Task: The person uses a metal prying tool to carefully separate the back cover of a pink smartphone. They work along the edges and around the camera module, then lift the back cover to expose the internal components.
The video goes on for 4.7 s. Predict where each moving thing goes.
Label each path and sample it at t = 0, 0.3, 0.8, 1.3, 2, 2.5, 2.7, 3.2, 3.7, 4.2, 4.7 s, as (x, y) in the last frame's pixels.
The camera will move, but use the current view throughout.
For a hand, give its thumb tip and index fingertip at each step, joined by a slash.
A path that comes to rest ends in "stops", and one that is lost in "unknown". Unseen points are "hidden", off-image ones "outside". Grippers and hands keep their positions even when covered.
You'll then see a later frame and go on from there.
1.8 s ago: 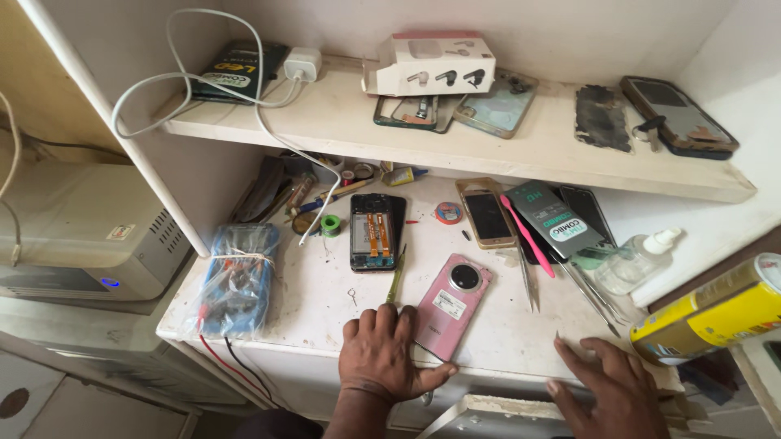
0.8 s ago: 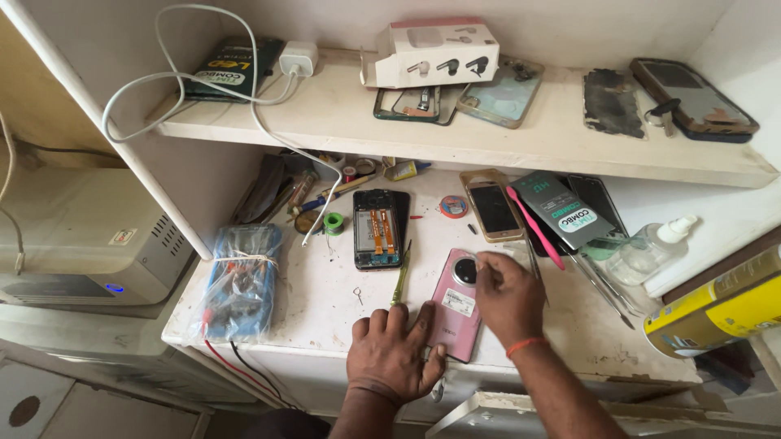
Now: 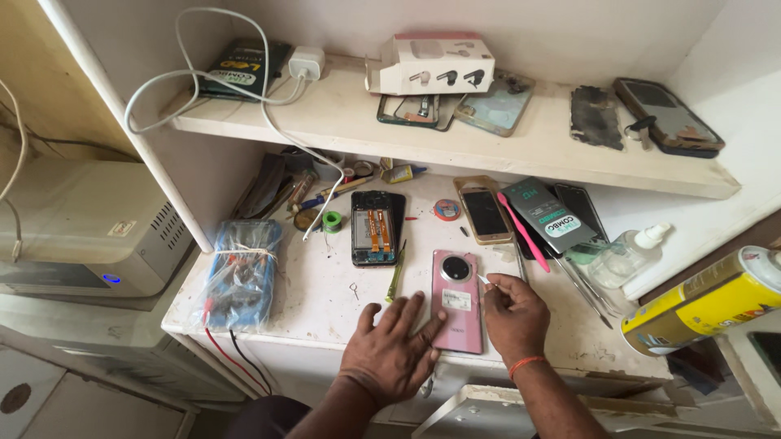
small metal prying blade: (483, 279) (479, 280) (480, 278) (474, 283) (469, 285) (469, 297) (471, 300) (476, 313) (482, 328) (486, 339) (491, 349)
left hand: (436, 354)/(438, 310) (457, 354)/(460, 303) (473, 354)/(467, 295) (470, 357)/(465, 294) (468, 356)/(452, 295) (467, 357)/(450, 297) stops
right hand: (489, 286)/(489, 279) (484, 286)/(486, 280) (489, 283)/(488, 280) (480, 288)/(480, 279) (474, 290)/(473, 283) (476, 301)/(472, 296) (479, 304)/(474, 303) (480, 316)/(478, 310) (488, 332)/(486, 326) (492, 344)/(490, 337) (498, 354)/(495, 346)

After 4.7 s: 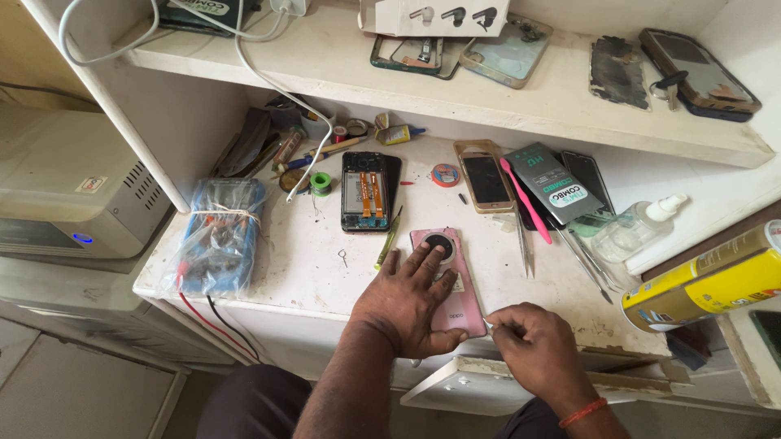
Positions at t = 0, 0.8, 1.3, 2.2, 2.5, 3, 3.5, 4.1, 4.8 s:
small metal prying blade: (488, 323) (469, 268) (458, 237) (452, 239) (453, 240) (452, 248) (455, 254) (455, 259) (456, 272)
right hand: (496, 328)/(493, 320) (518, 338)/(513, 330) (463, 238)/(462, 232) (458, 243)/(454, 242) (458, 242)/(456, 241) (457, 251)/(457, 249) (461, 255)/(460, 254) (463, 259)/(460, 257) (468, 270)/(462, 269)

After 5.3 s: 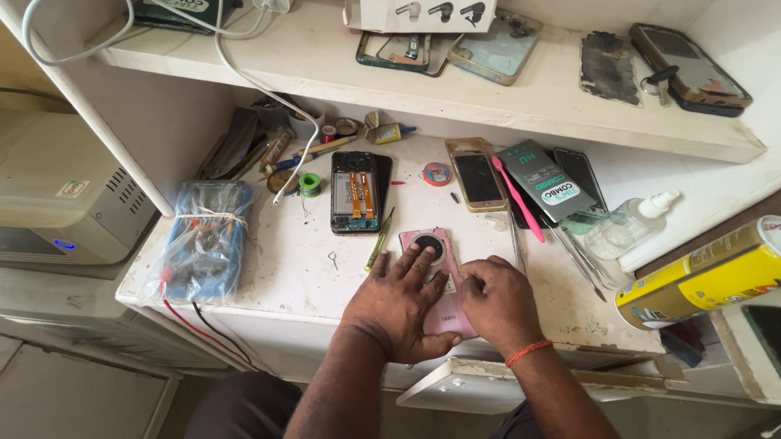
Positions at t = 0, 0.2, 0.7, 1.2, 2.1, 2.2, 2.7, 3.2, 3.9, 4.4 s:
small metal prying blade: (460, 276) (461, 278) (464, 291) (467, 295) (472, 315) (473, 317) (473, 322) (473, 330) (475, 336) (479, 336)
right hand: (470, 276)/(463, 273) (472, 277)/(464, 276) (473, 293)/(465, 287) (476, 298)/(468, 292) (478, 317)/(472, 308) (479, 318)/(472, 311) (481, 324)/(475, 317) (481, 334)/(476, 325) (484, 342)/(479, 331) (489, 344)/(484, 334)

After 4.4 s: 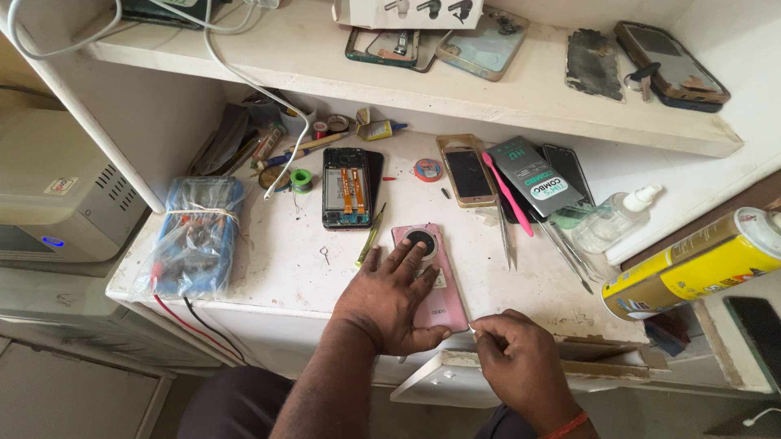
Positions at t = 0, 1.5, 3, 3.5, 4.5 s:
pink smartphone: (428, 279) (417, 270) (413, 266) stops
small metal prying blade: (472, 329) (495, 244) (471, 249) (467, 244) (460, 247)
left hand: (447, 333)/(430, 268) (425, 308)/(432, 270) (441, 289)/(448, 262) stops
right hand: (482, 337)/(477, 327) (494, 242)/(491, 239) (477, 250)/(479, 248) (474, 249)/(471, 242) (465, 250)/(463, 244)

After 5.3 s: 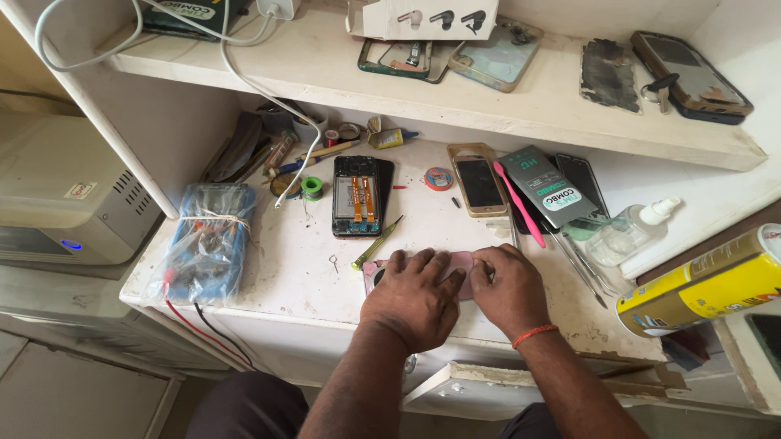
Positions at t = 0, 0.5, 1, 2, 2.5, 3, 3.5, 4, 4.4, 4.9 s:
small metal prying blade: (472, 262) (473, 264) (475, 266) (476, 271) (480, 273) (480, 281) (482, 285) (483, 291) stops
right hand: (478, 266)/(476, 257) (478, 266)/(477, 259) (480, 267)/(479, 262) (482, 275)/(481, 267) (485, 276)/(483, 269) (488, 285)/(484, 278) (487, 290)/(484, 282) (488, 295)/(484, 286) stops

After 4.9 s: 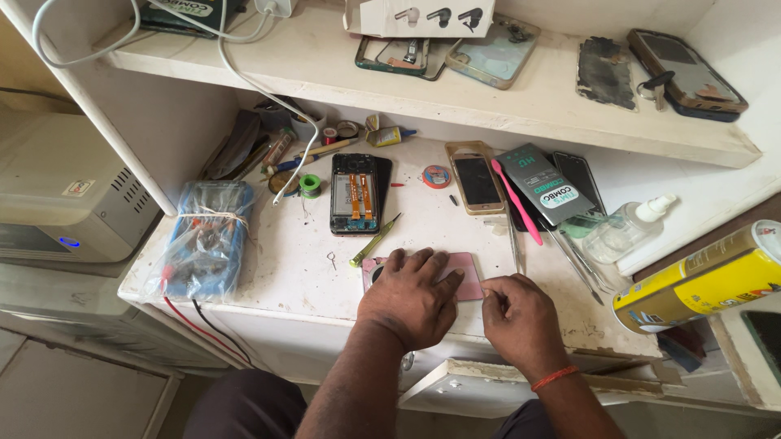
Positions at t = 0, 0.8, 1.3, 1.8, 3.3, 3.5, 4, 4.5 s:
small metal prying blade: (482, 290) (499, 269) (473, 252) (469, 253) (468, 252) (466, 253) (470, 250) (475, 263)
right hand: (488, 295)/(484, 287) (502, 274)/(503, 267) (482, 256)/(477, 249) (476, 256)/(472, 250) (471, 255)/(470, 248) (469, 256)/(469, 250) (477, 250)/(474, 245) (485, 258)/(481, 259)

